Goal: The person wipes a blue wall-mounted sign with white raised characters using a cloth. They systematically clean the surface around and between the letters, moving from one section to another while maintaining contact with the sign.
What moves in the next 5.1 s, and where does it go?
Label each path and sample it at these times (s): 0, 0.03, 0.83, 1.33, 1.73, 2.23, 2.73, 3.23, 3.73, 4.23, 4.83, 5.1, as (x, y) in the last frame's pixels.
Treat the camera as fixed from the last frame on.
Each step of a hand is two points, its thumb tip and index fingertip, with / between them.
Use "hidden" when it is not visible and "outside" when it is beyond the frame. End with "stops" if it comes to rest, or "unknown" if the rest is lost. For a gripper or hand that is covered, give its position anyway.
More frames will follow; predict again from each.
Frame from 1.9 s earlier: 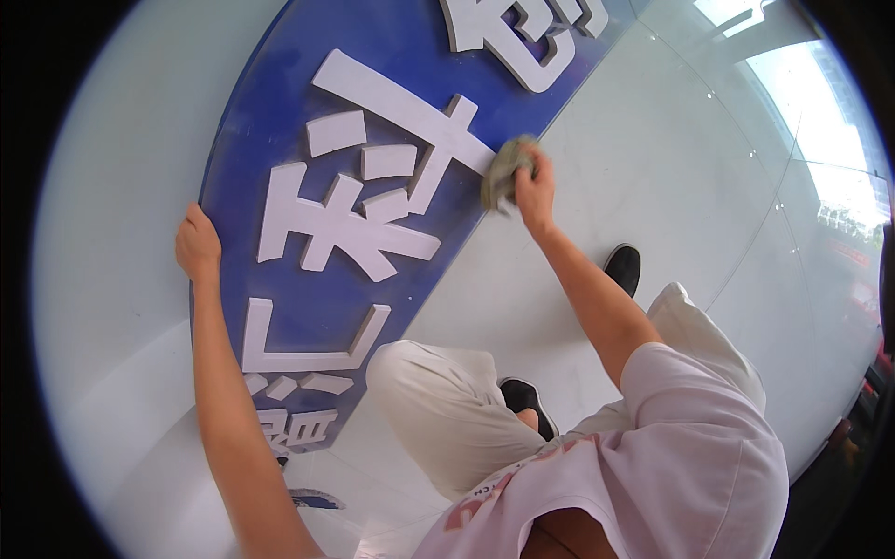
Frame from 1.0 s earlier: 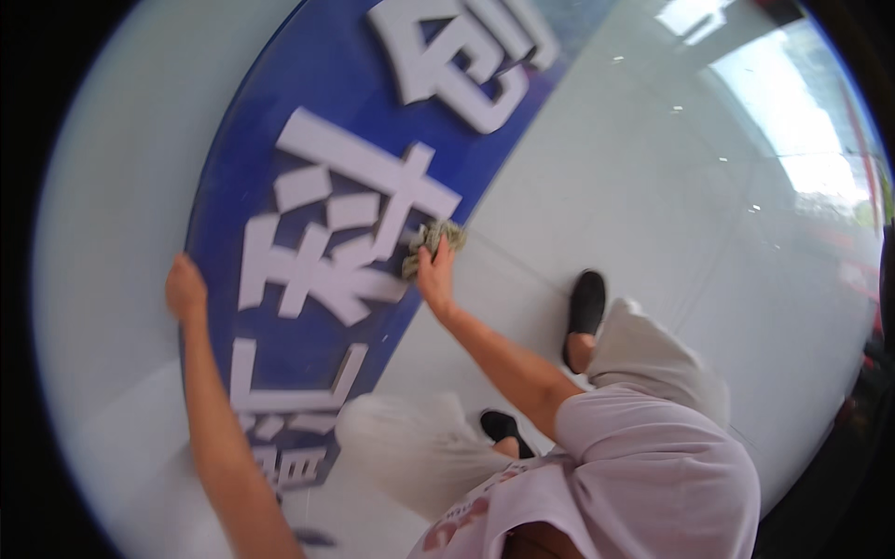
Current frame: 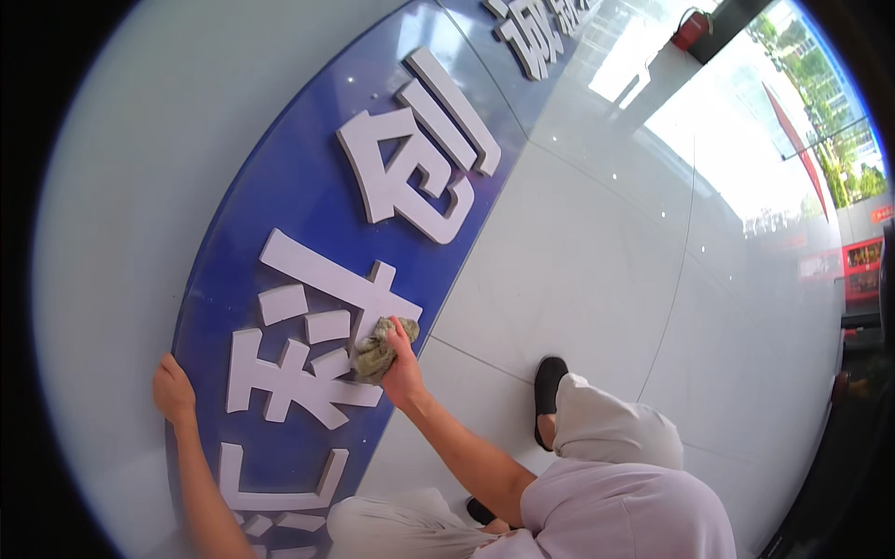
olive green cleaning cloth: (380, 349) (383, 347) (426, 360) (399, 397) (382, 300) (309, 281) (330, 303) (333, 296) (346, 296) (261, 282) (183, 369) (210, 332)
left hand: (164, 350)/(172, 365) (165, 349)/(173, 364) (158, 342)/(163, 359) (159, 345)/(166, 361) (165, 341)/(176, 356) (168, 341)/(183, 356) (167, 339)/(181, 353) (169, 338)/(185, 355) (167, 335)/(183, 354) (170, 336)/(187, 358) (157, 354)/(157, 348) (158, 425)/(173, 431)
right hand: (388, 336)/(389, 315) (392, 332)/(391, 314) (425, 371)/(419, 360) (395, 389)/(395, 370) (388, 335)/(361, 299) (336, 293)/(332, 274) (315, 343)/(326, 302) (328, 344)/(327, 297) (349, 300)/(352, 280) (271, 318)/(271, 276) (213, 418)/(201, 407) (250, 345)/(235, 334)

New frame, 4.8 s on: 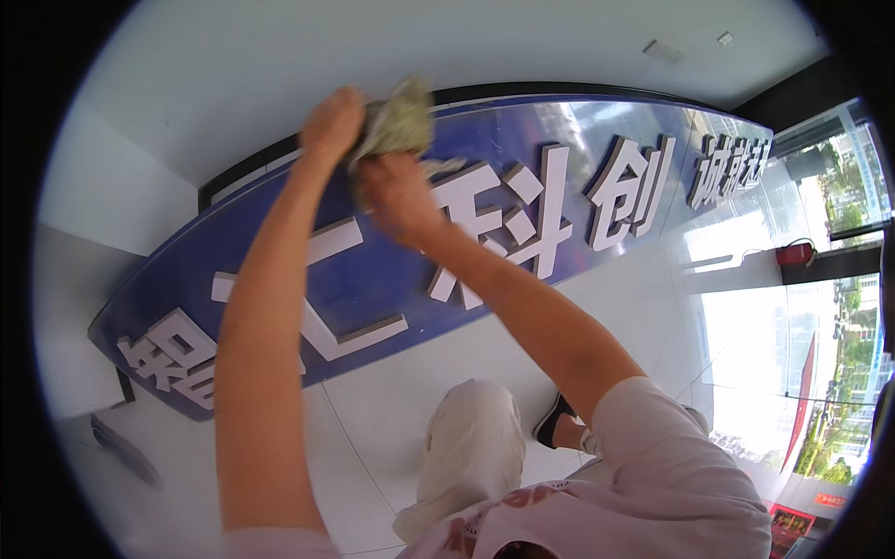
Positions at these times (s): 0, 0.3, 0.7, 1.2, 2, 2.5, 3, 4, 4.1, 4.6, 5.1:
olive green cleaning cloth: (396, 133) (433, 139) (512, 148) (486, 163) (593, 240) (507, 218) (517, 213) (511, 226) (496, 269) (511, 257) (514, 255)
left hand: (355, 99)/(349, 97) (263, 147)/(258, 169) (265, 148)/(257, 168) (260, 153)/(254, 174) (243, 161)/(238, 182) (248, 152)/(243, 173) (275, 144)/(268, 165) (266, 152)/(254, 174) (264, 154)/(252, 175) (250, 147)/(239, 173) (254, 143)/(242, 168)
right hand: (368, 191)/(366, 173) (459, 180)/(451, 161) (500, 195)/(508, 174) (437, 191)/(450, 178) (604, 232)/(592, 217) (488, 227)/(491, 203) (504, 224)/(513, 199) (500, 237)/(505, 230) (485, 283)/(486, 276) (490, 251)/(500, 248) (494, 250)/(503, 238)

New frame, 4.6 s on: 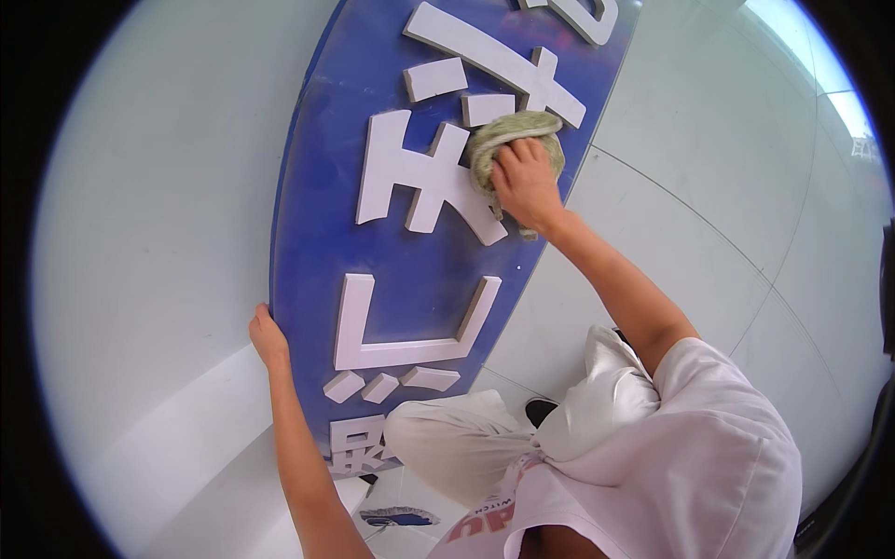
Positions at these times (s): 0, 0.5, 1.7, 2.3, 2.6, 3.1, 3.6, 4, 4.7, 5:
olive green cleaning cloth: (515, 148) (518, 140) (512, 82) (477, 87) (501, 97) (508, 100) (504, 98) (505, 99) (458, 66) (468, 83)
right hand: (489, 165)/(497, 150) (495, 155)/(491, 137) (465, 85)/(458, 71) (470, 56)/(479, 65) (493, 97)/(485, 84) (509, 110)/(502, 94) (478, 100)/(473, 83) (486, 99)/(468, 85) (422, 75)/(420, 59) (446, 68)/(436, 56)

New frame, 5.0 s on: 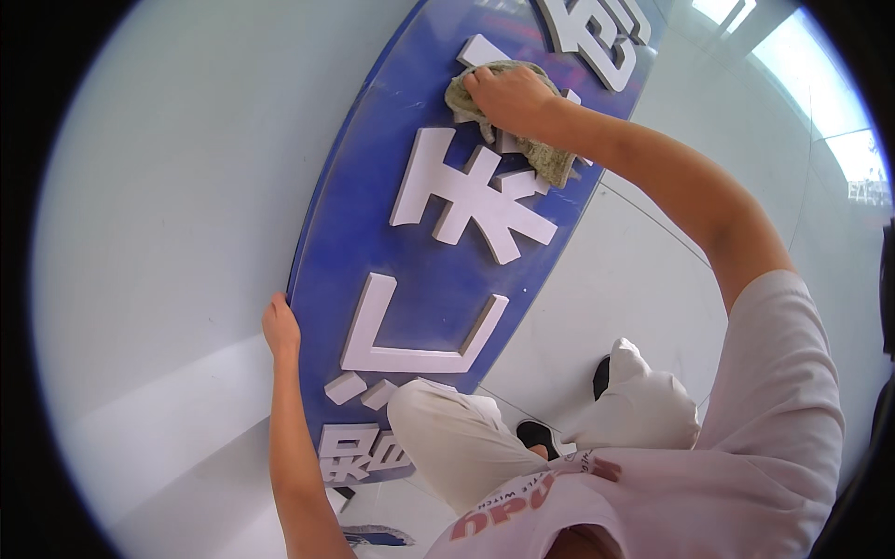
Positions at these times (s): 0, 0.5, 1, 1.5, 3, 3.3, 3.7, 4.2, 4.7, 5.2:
olive green cleaning cloth: (506, 112) (508, 116) (521, 161) (468, 175) (519, 245) (520, 251) (557, 268) (563, 230) (564, 234) (572, 233)
left hand: (276, 292)/(288, 305) (278, 286)/(288, 303) (274, 286)/(284, 303) (274, 287)/(285, 304) (266, 291)/(278, 312) (268, 289)/(280, 309) (264, 294)/(277, 305) stops
right hand: (489, 96)/(481, 83) (470, 131)/(463, 114) (478, 183)/(474, 163) (462, 181)/(463, 158) (459, 287)/(461, 249) (463, 298)/(465, 263) (547, 268)/(544, 259) (521, 234)/(524, 210) (543, 233)/(545, 210) (527, 231)/(523, 205)

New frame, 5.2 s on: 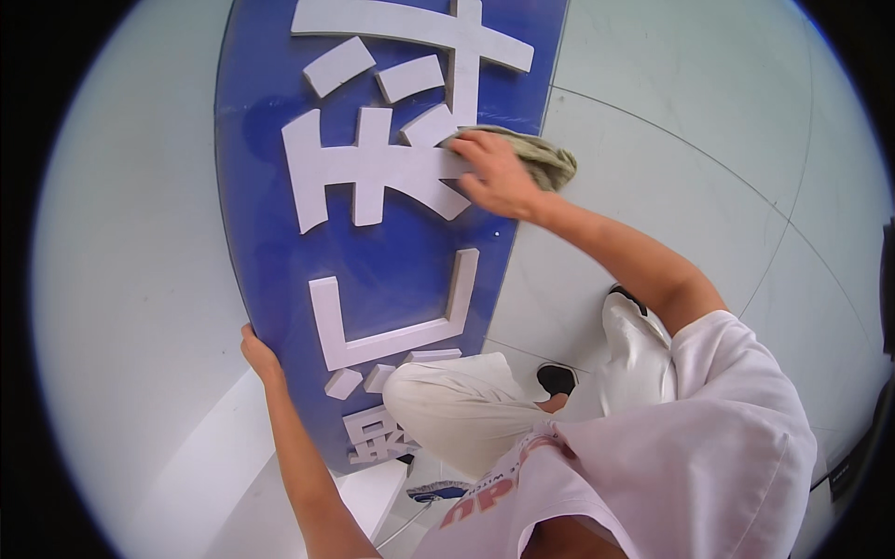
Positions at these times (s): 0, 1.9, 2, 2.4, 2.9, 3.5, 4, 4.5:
olive green cleaning cloth: (526, 158) (527, 208) (525, 207) (509, 202) (511, 198) (501, 218) (500, 216) (498, 192)
right hand: (469, 172)/(455, 145) (484, 216)/(468, 191) (482, 218)/(466, 192) (461, 223)/(455, 184) (486, 221)/(468, 189) (459, 211)/(452, 187) (475, 223)/(447, 205) (461, 221)/(438, 192)

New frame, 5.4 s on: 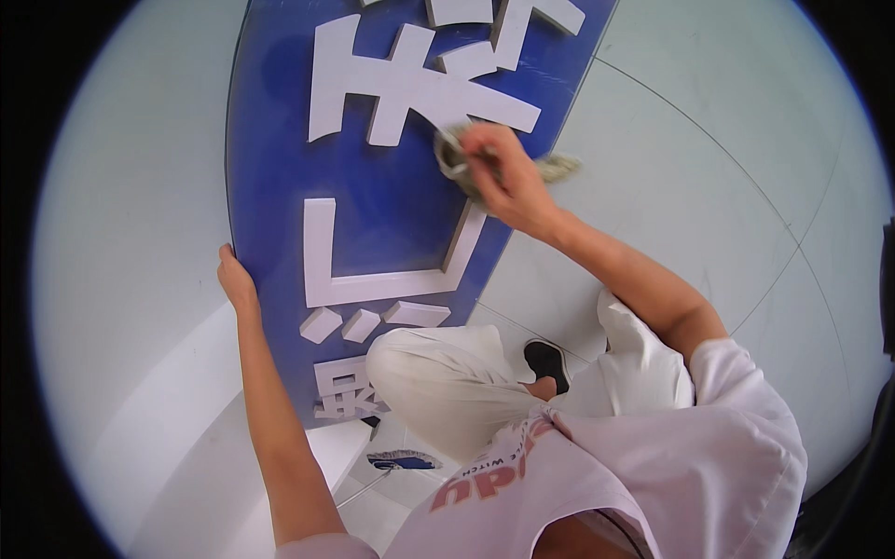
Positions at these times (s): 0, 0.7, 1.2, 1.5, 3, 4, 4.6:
olive green cleaning cloth: (492, 159) (491, 168) (550, 146) (532, 177) (375, 125) (423, 39) (389, 119)
right hand: (472, 168)/(464, 149) (447, 218)/(436, 173) (574, 116)/(577, 98) (531, 199)/(527, 168) (399, 108)/(347, 103) (431, 51)/(407, 39) (377, 173)/(365, 166)

